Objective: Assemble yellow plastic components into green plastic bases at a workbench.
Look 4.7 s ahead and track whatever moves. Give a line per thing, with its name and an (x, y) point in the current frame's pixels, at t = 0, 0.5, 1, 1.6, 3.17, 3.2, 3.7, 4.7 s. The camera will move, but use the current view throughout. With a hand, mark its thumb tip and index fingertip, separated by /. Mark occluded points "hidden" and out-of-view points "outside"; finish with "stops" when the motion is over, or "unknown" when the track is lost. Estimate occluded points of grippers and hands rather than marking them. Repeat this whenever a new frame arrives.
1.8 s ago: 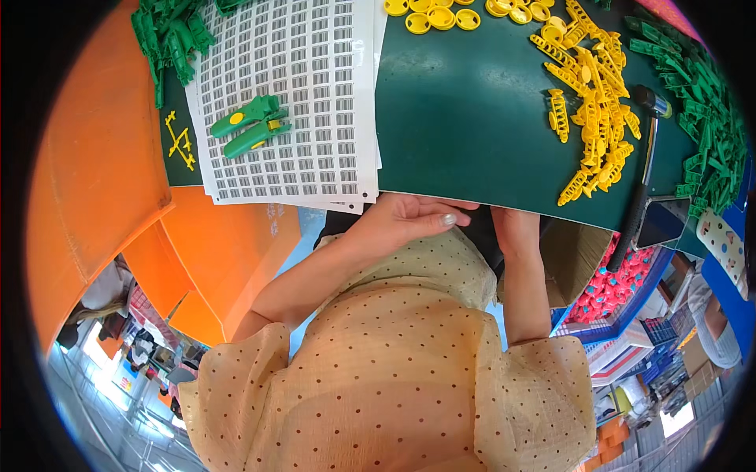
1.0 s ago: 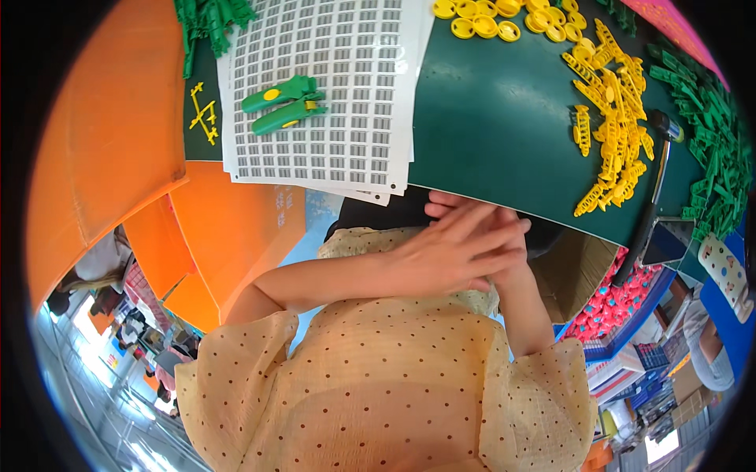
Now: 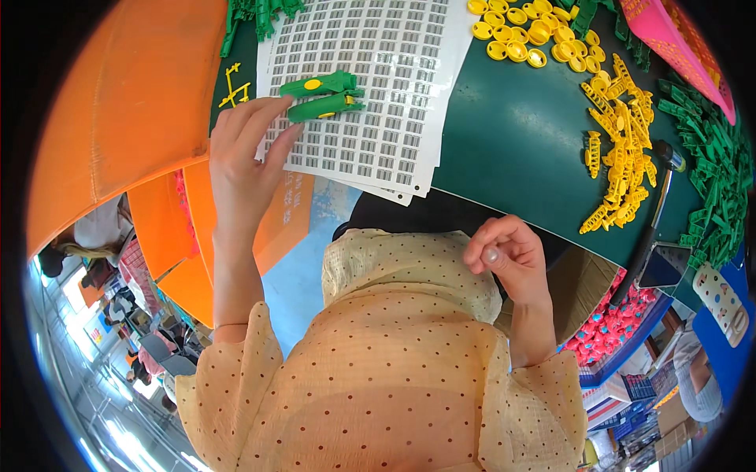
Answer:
left hand: (291, 129)/(290, 102) (309, 138)/(302, 109) (517, 267)/(548, 250) (532, 244)/(536, 254) (516, 222)/(558, 195) (517, 227)/(563, 198) (470, 307)/(487, 314) (725, 265)/(746, 221)
right hand: (490, 243)/(481, 250) (551, 251)/(507, 280) (574, 239)/(505, 284) (516, 228)/(481, 291) (585, 296)/(551, 252) (569, 316)/(552, 236) (440, 318)/(429, 250) (435, 273)/(450, 157)

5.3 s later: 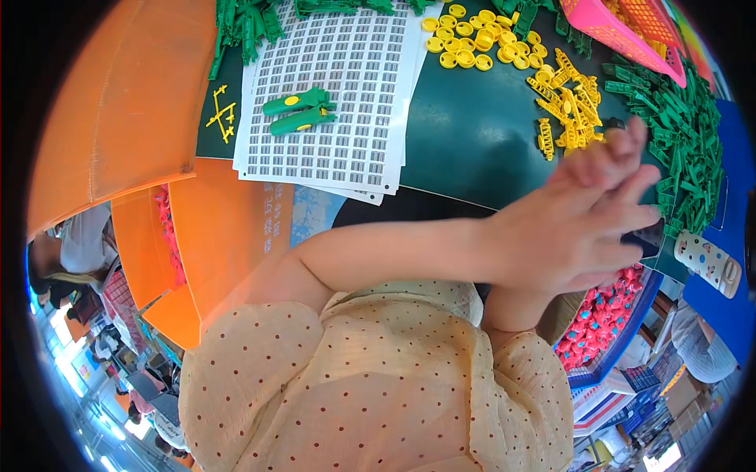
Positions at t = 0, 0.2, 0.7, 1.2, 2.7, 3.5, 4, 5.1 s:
green toy body with yellow button: (301, 120) (301, 120) (301, 120) (301, 120) (356, 115) (496, 169) (495, 170) (486, 161)
left hand: (600, 276)/(630, 262) (532, 330)/(575, 282) (563, 129)/(565, 42) (539, 304)/(572, 194) (372, 136)/(354, 109) (491, 190)/(503, 164) (489, 190)/(499, 156) (474, 175)/(484, 144)
right hand: (673, 203)/(650, 136) (710, 212)/(710, 157) (570, 180)/(624, 145) (601, 163)/(607, 99) (525, 172)/(502, 196) (539, 190)/(548, 167) (513, 112)/(520, 91) (497, 181)/(498, 144)

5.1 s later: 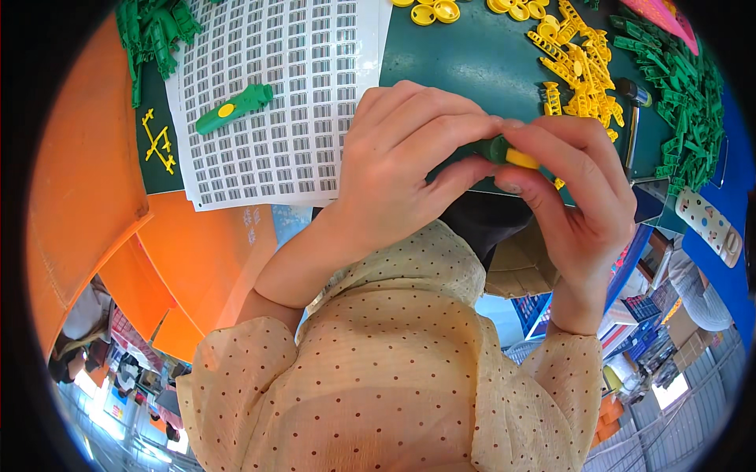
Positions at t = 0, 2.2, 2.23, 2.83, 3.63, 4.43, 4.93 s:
green toy body with yellow button: (491, 149) (482, 141) (481, 138) (489, 142) (491, 142) (488, 141) (500, 164)
round yellow cap: (522, 158) (487, 154) (486, 152) (491, 155) (516, 149) (511, 149) (521, 173)
mallet with black handle: (631, 147) (631, 147) (631, 147) (631, 147) (612, 214) (654, 223) (627, 162)
left hand: (475, 160)/(490, 128) (481, 160)/(481, 135) (481, 160)/(481, 134) (493, 162)/(488, 135) (504, 161)/(501, 138) (495, 157)/(498, 132) (506, 172)/(514, 153)
right hand: (506, 173)/(511, 133) (500, 193)/(536, 181) (501, 193)/(536, 182) (615, 214)/(630, 195) (576, 270)/(598, 219) (611, 262)/(644, 229) (625, 198)/(641, 177)

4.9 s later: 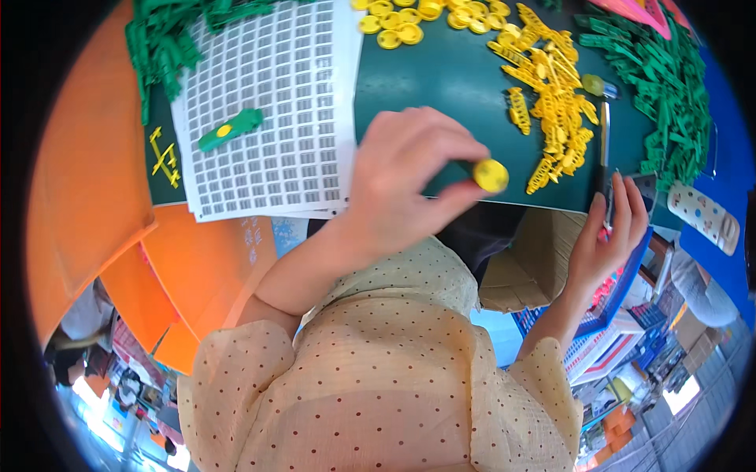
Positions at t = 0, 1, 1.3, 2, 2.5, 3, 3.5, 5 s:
green toy body with yellow button: (230, 129) (239, 124) (336, 124) (459, 143) (454, 143) (446, 143) (447, 146) (439, 134)
round yellow cap: hidden hidden (420, 32) (479, 142) (473, 141) (470, 146) (474, 149) (464, 135)
left hand: (478, 178)/(478, 156) (221, 153)/(214, 134) (307, 150)/(289, 123) (437, 152)/(454, 122) (452, 158)/(458, 130) (449, 157)/(451, 131) (448, 159)/(446, 132) (446, 147)/(448, 119)
right hand: (608, 196)/(621, 172) (498, 126)/(494, 104) (418, 41)/(427, 15) (484, 162)/(481, 128) (462, 164)/(476, 128) (439, 161)/(473, 131) (446, 170)/(465, 127) (607, 182)/(622, 161)

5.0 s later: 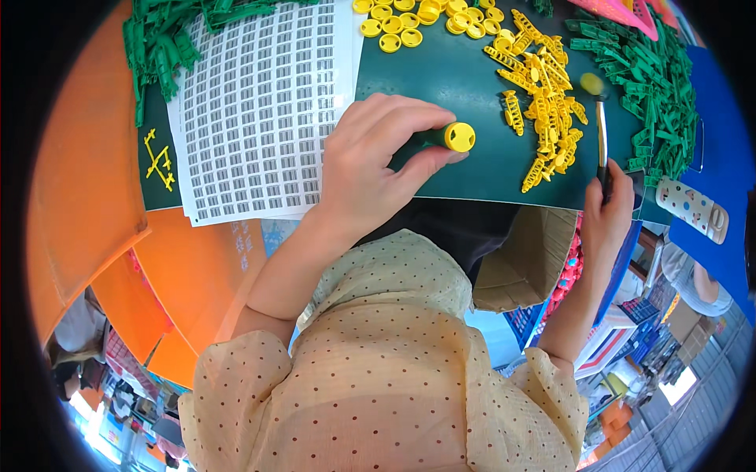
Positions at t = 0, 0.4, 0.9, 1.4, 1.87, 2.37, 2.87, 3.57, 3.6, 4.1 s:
green toy body with yellow button: (435, 137) (430, 138) (434, 139) (458, 139) (491, 186) (548, 256) hidden hidden hidden hidden
round yellow cap: (459, 137) (458, 136) (462, 138) (411, 119) (437, 160) (539, 270) hidden hidden hidden hidden
mallet with black handle: (602, 153) (561, 209) (618, 198) (603, 143) (596, 157) stops
left hand: (441, 149)/(444, 122) (439, 148)/(443, 119) (439, 150)/(446, 121) (441, 157)/(433, 110) (460, 189)/(466, 144) (457, 192)/(476, 172) (355, 164)/(457, 140) (476, 141)/(495, 86) (469, 116)/(494, 73) outside
right hand: (596, 178)/(610, 158) (550, 250)/(558, 210) (596, 249)/(592, 198) (601, 171)/(615, 151) (489, 227)/(522, 178) (549, 271)/(570, 240) (398, 228)/(403, 168) (428, 298)/(441, 158) (419, 320)/(421, 177) (453, 169)/(465, 176)

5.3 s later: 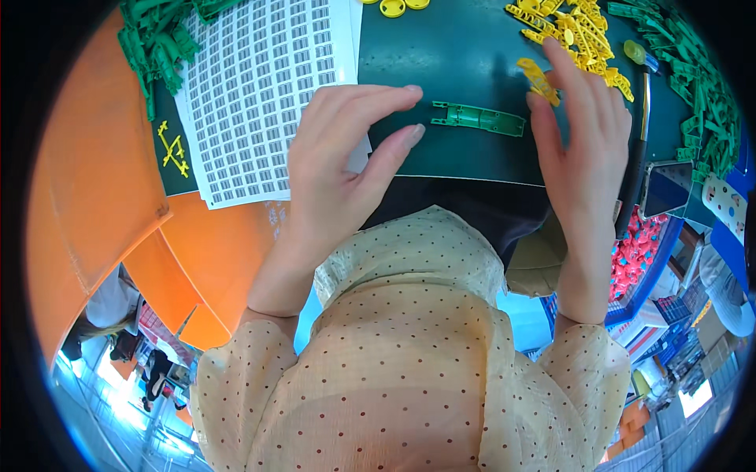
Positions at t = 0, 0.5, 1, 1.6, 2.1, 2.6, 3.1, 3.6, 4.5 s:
green half shell: (478, 118) (478, 118) (478, 118) (475, 112) (465, 116) (463, 116) (469, 118) (457, 103) (397, 66)
yellow zigzag insert: (539, 81) (476, 155) (502, 199) (481, 120) (472, 119) (469, 119) (471, 121) (461, 108) (391, 67)
left hand: (401, 131)/(413, 93) (446, 176)/(452, 143) (466, 221)/(473, 182) (445, 129)/(462, 94) (444, 123)/(454, 97) (445, 123)/(454, 102) (442, 122)/(452, 110) (429, 120)/(435, 109) outside
right hand: (541, 94)/(539, 46) (474, 177)/(486, 140) (480, 230)/(509, 181) (506, 137)/(495, 107) (497, 136)/(485, 109) (493, 135)/(480, 106) (488, 136)/(478, 108) (482, 147)/(486, 118) (496, 147)/(508, 155)

